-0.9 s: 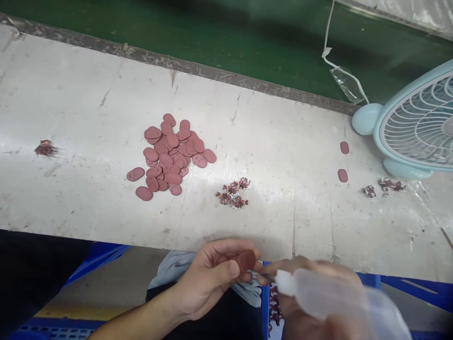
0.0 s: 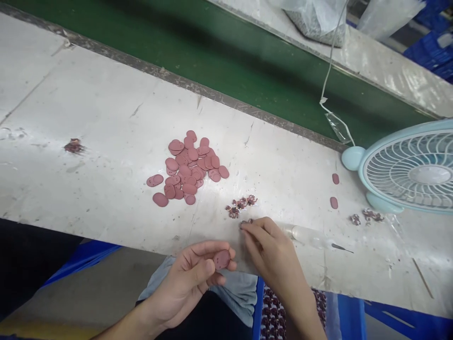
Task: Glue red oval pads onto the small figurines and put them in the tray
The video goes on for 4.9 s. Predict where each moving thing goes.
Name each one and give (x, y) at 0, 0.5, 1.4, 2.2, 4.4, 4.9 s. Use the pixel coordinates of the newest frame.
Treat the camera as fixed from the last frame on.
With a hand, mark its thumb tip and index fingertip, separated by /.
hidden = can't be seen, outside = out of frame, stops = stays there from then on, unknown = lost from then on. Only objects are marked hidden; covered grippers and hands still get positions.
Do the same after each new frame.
red oval pad: (222, 259) (218, 260) (227, 264) (233, 267) outside hidden
small brown figurine: (246, 224) (242, 224) (237, 265) (242, 265) outside hidden
left hand: (215, 260)/(226, 247) (213, 262)/(224, 248) (226, 277)/(228, 249) (230, 274)/(229, 275) unknown
right hand: (248, 232)/(239, 227) (247, 235)/(243, 216) (241, 271)/(236, 262) (240, 274)/(239, 271) outside (343, 306)/(295, 289)

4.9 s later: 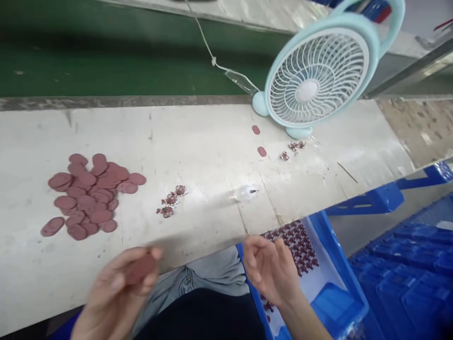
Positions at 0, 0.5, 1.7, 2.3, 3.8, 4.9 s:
translucent glue bottle: (241, 195) (241, 225) hidden (248, 211) hidden hidden
red oval pad: (140, 268) (181, 255) (185, 253) (179, 254) hidden hidden
bunch of brown figurines: hidden outside outside outside outside (128, 109)
left hand: (124, 268)/(138, 252) (176, 256)/(186, 240) (178, 255)/(190, 239) (171, 256)/(183, 240) unknown
right hand: (277, 236)/(243, 245) (234, 224)/(216, 219) unknown

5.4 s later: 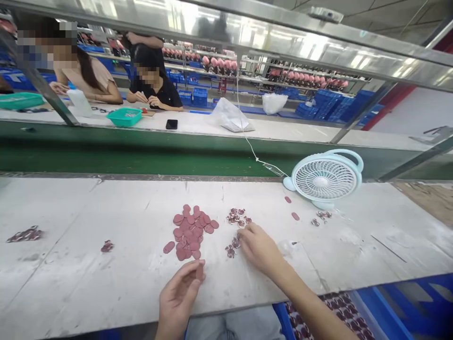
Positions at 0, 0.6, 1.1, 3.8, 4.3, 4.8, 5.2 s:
red oval pad: (200, 271) (234, 290) (245, 298) outside outside hidden hidden
small brown figurine: (240, 238) (248, 287) (251, 294) outside outside hidden hidden
red oval pad: hidden hidden hidden hidden hidden (245, 318) (252, 295)
left hand: (197, 276)/(197, 264) (230, 295)/(230, 281) (245, 306)/(243, 304) unknown
right hand: (243, 237)/(237, 235) (252, 283)/(248, 279) (254, 295)/(251, 290) outside outside (325, 311)/(291, 312) (293, 244)/(282, 244)

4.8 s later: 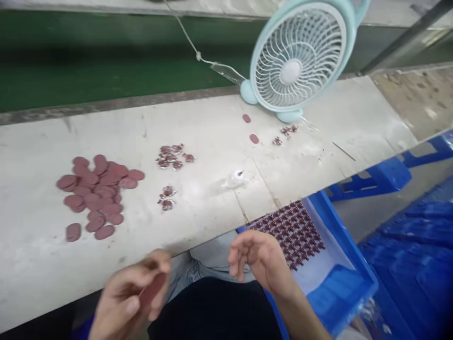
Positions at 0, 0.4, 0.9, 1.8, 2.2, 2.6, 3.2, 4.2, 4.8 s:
translucent glue bottle: (234, 179) (232, 183) (221, 225) (227, 243) (220, 244) (211, 247) (228, 217) (220, 187) (220, 187)
red oval pad: (152, 288) (171, 254) (187, 236) (181, 245) (181, 244) (178, 244) (176, 244) (109, 261) (115, 264)
small brown figurine: (168, 192) (168, 192) (168, 192) (168, 192) (168, 192) (168, 192) (168, 192) (168, 192) (181, 210)
small brown figurine: (166, 204) (166, 204) (166, 204) (166, 204) (166, 204) (166, 204) (166, 204) (166, 204) (170, 222)
bunch of brown figurines: (173, 157) (173, 157) (173, 157) (173, 157) (173, 157) (173, 157) (173, 157) (173, 158) (179, 172)
left hand: (136, 296)/(149, 282) (165, 261)/(172, 240) (187, 241)/(187, 231) (174, 250)/(179, 237) (175, 249)/(179, 237) (172, 247)/(178, 237) (167, 249)/(175, 238) (91, 271)/(106, 255) (99, 275)/(111, 260)
right hand: (261, 246)/(229, 248) (240, 174)/(224, 177) (225, 215)/(200, 221) (206, 251)/(207, 224) (197, 248)/(205, 221) (191, 253)/(195, 225) (221, 211)/(213, 204) (153, 195)/(155, 163) (180, 220)/(168, 216)

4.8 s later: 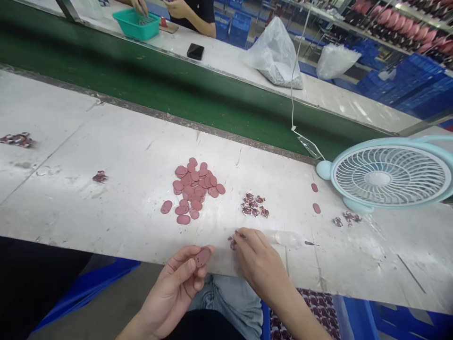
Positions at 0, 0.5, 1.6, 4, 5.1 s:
red oval pad: (202, 257) (226, 266) (235, 272) outside hidden
small brown figurine: (239, 235) (249, 245) (241, 270) outside hidden
left hand: (195, 260)/(197, 250) (220, 269)/(220, 260) (237, 276)/(233, 281) unknown
right hand: (242, 246)/(232, 236) (246, 248)/(248, 245) (242, 274)/(240, 274) outside unknown

